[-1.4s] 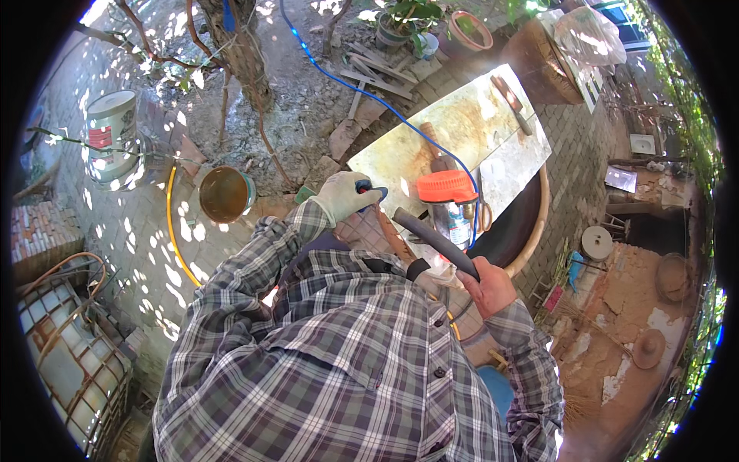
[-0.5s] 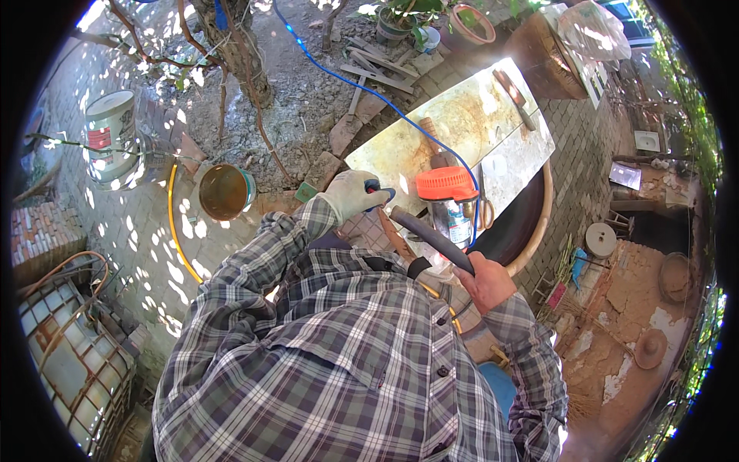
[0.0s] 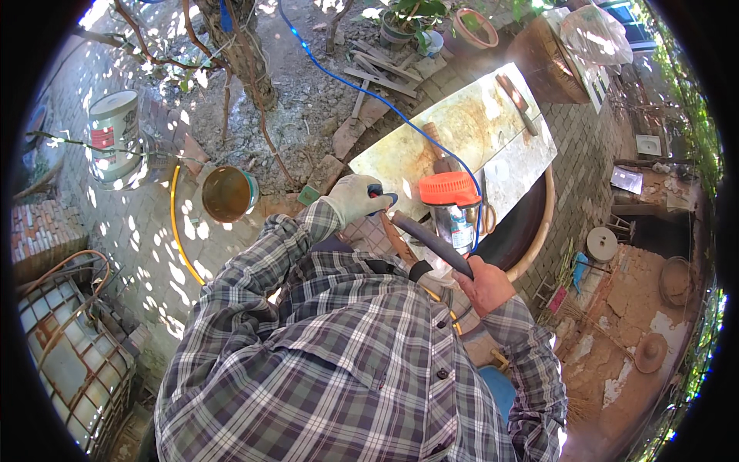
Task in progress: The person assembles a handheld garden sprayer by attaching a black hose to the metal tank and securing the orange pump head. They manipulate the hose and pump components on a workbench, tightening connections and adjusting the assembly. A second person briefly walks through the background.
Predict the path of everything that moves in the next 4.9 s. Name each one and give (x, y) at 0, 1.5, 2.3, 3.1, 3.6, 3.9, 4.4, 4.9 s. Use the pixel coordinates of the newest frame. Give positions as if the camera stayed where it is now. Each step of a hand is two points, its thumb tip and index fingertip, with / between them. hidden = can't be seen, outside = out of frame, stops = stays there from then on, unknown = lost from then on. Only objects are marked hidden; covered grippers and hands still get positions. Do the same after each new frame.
black hose: (436, 243) (454, 245) (491, 287) (524, 248) (526, 284) (523, 295) stops
red lighter: (375, 194) (390, 174) (511, 160) (526, 257) (522, 248) (520, 239) (503, 223) (502, 227)
left hand: (389, 203)/(374, 201) (394, 166)/(386, 177) (495, 151)/(502, 150) (486, 260)/(501, 234) (493, 227)/(495, 244) (500, 213)/(491, 244) (483, 201)/(486, 219) (481, 224)/(488, 220)
right hand: (455, 277)/(469, 264) (460, 284)/(475, 283) (469, 319)/(470, 323) (494, 262)/(492, 257) (491, 292)/(490, 289) (486, 299)/(486, 296) (483, 298)/(483, 296) (481, 294)/(482, 293)

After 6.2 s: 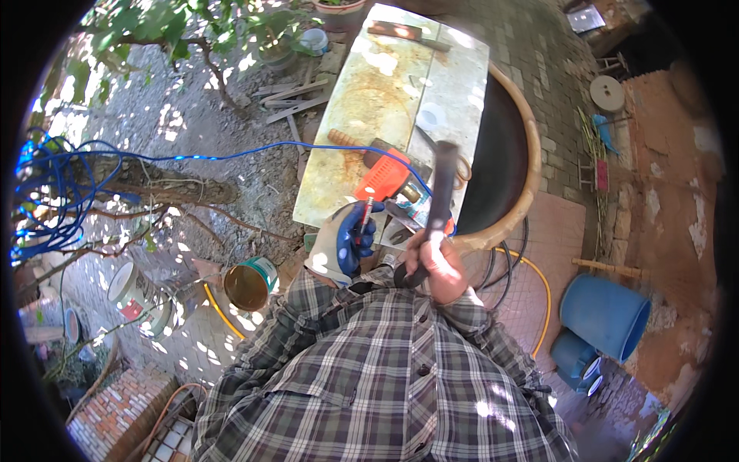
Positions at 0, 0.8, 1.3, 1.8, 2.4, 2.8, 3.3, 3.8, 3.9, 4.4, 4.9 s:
black hose: (440, 208) (322, 217) (323, 210) (295, 222) (375, 227) (415, 233) (392, 230) (333, 251) (330, 252) (358, 255) (469, 217)
red lighter: (365, 217) (345, 206) (354, 196) (433, 135) (398, 132) stops
left hand: (360, 207)/(377, 205) (355, 237)/(345, 206) (353, 239)/(348, 191) (320, 229)/(322, 218) (400, 237)/(394, 232) (427, 252)/(424, 228) (413, 242)/(406, 234) (359, 258)/(356, 252) (355, 257)/(352, 251) (374, 257)/(370, 254) (499, 256)/(500, 252)
right hand: (430, 243)/(409, 242) (361, 252)/(344, 224) (340, 221)/(338, 212) (427, 146)/(428, 151) (388, 240)/(372, 208) (412, 241)/(401, 236) (424, 245)/(435, 213) (450, 160)/(453, 154) (452, 149)/(453, 144) (411, 286)/(410, 279) (442, 297)/(451, 282)

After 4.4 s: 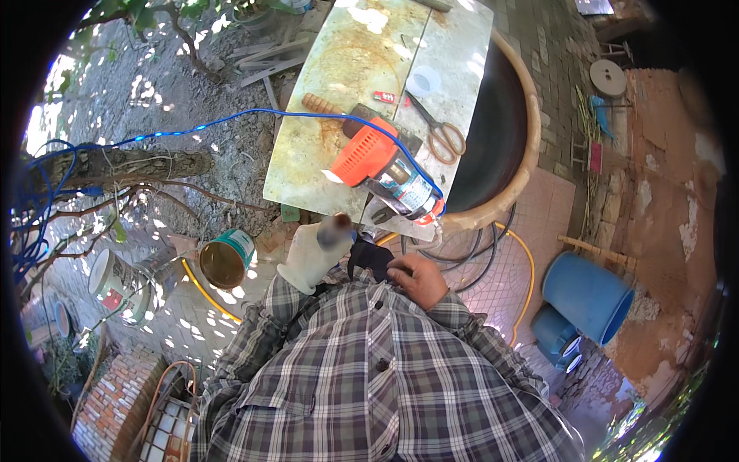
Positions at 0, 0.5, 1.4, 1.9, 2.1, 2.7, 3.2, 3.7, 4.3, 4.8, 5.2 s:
black hose: (334, 234) (460, 201) (438, 213) (430, 206) (429, 205) (435, 208) (436, 208) (439, 215) (445, 207) stops
left hand: (351, 238)/(347, 233) (490, 252)/(492, 246) (429, 228)/(430, 221) (406, 206)/(409, 199) (406, 205)/(410, 201) (411, 203)/(414, 198) (360, 176)/(353, 160) (369, 144)/(361, 131) (370, 145)/(361, 133) unknown
right hand: (391, 268)/(390, 260) (425, 284)/(435, 268) (436, 233)/(450, 225) (427, 224)/(442, 211) (427, 225)/(440, 210) (429, 229)/(441, 214) (431, 229)/(445, 219) (431, 233)/(443, 224) (438, 223)/(454, 216) (441, 231)/(453, 217) (441, 231)/(453, 216)

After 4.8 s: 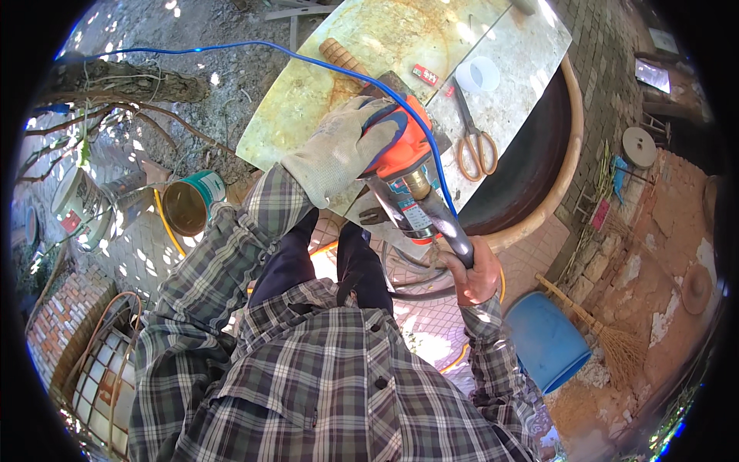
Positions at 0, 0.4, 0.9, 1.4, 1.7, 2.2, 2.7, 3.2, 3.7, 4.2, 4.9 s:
black hose: (451, 232) (452, 229) (457, 226) (457, 227) (458, 226) (455, 233) (458, 234) (466, 230) (458, 231) (444, 247) (449, 288)
metal pump with orange head: (409, 172) (408, 173) (413, 173) (415, 175) (419, 176) (421, 180) (424, 181) (420, 177) (402, 176) (401, 169) (401, 169)
right hand: (439, 255)/(458, 243) (440, 255)/(459, 242) (451, 250)/(471, 219) (449, 249)/(462, 221) (451, 246)/(463, 218) (448, 252)/(459, 228) (447, 248)/(455, 228) (453, 248)/(465, 231) (445, 250)/(460, 232) (433, 264)/(446, 242) (426, 294)/(441, 278)

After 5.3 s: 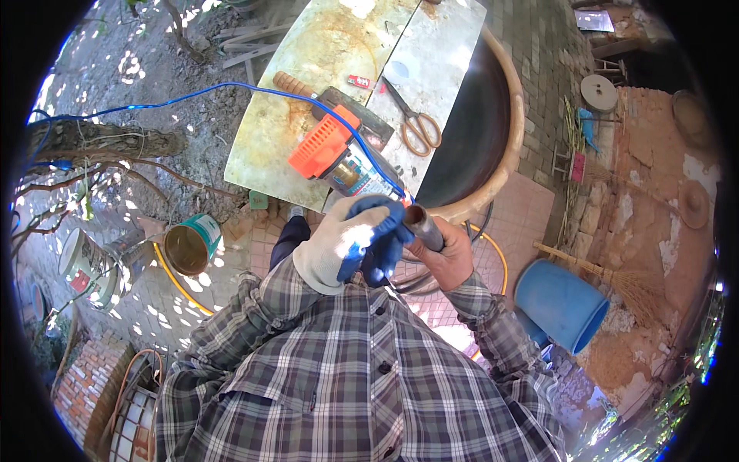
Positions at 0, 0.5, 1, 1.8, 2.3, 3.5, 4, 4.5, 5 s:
black hose: (426, 231) (394, 230) (387, 227) (389, 213) (396, 224) (418, 240) (404, 238) (412, 240) (388, 211)
left hand: (389, 210)/(401, 233) (380, 247)/(382, 221) (367, 222)/(368, 206) (396, 187)/(385, 186) (391, 203)/(386, 196) (413, 232)/(414, 230) (402, 214)/(410, 208) (394, 217)/(404, 200) (298, 136)/(292, 120)
right hand: (402, 247)/(410, 233) (384, 246)/(397, 235) (367, 241)/(375, 227) (376, 236)/(391, 235) (382, 243)/(397, 239) (392, 250)/(398, 244) (381, 252)/(387, 240) (403, 258)/(406, 247) (385, 232)/(399, 215)

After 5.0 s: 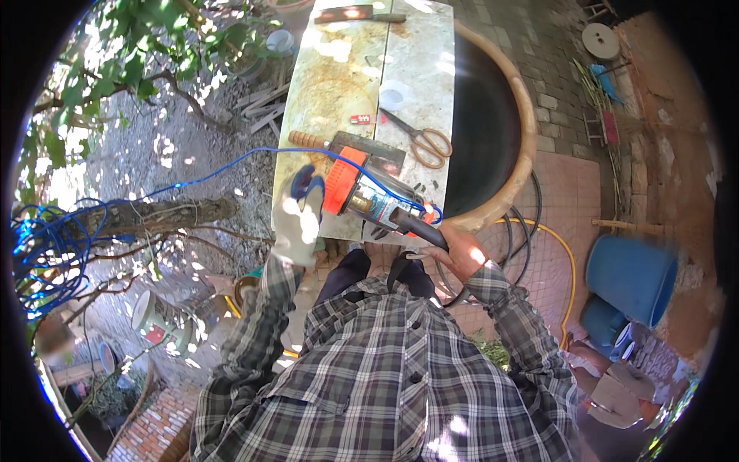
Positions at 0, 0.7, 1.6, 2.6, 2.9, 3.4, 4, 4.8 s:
black hose: (425, 231) (429, 217) (427, 224) (453, 222) (460, 221) (449, 223) (443, 226) (451, 227)
metal pump with orange head: (369, 194) (383, 186) (390, 188) (417, 190) (420, 191) (412, 195) (404, 198) (408, 204)
left hand: (319, 184)/(311, 170) (362, 154)/(354, 147) (370, 153)/(357, 146) (395, 158)/(391, 143) (400, 161)/(394, 145) (400, 164)/(399, 155) (391, 169)/(391, 160) (396, 173)/(395, 162)
right hand: (425, 252)/(437, 232) (424, 237)/(441, 223) (421, 243)/(435, 236) (449, 238)/(465, 231) (453, 234)/(468, 227) (435, 242)/(445, 235) (431, 237)/(448, 227) (442, 249)/(449, 238)

